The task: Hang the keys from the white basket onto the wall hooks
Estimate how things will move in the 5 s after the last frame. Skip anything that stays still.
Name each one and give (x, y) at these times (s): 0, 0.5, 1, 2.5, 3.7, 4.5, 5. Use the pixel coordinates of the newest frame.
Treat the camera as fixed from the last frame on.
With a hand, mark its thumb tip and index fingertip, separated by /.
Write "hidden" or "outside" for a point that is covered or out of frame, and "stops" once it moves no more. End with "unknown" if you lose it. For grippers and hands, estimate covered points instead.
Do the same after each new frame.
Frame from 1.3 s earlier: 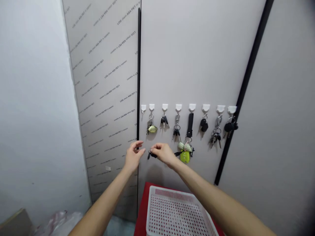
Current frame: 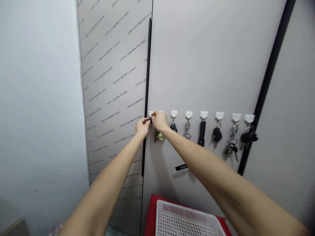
single black-headed key: (151, 121) (150, 121) (151, 127) (153, 126) (159, 116) (188, 170) (191, 229)
keys with olive-gold fob: (159, 136) (159, 136) (159, 136) (160, 130) hidden (176, 156) hidden
small bunch of black keys: (174, 127) (174, 127) (174, 127) (177, 129) outside outside outside
black keys on silver clasp: (188, 131) (188, 131) (188, 131) (188, 131) (188, 131) (199, 123) outside
left hand: (149, 122)/(150, 120) (149, 123)/(149, 121) (153, 157)/(155, 153) (163, 136)/(158, 128) (160, 116)/(158, 119) (179, 151)/(182, 150) (187, 219)/(192, 213)
right hand: (154, 117)/(151, 117) (153, 120)/(151, 119) (166, 158)/(162, 157) (176, 132)/(174, 125) (201, 217)/(190, 215) (202, 114)/(198, 112) (222, 182)/(215, 176)

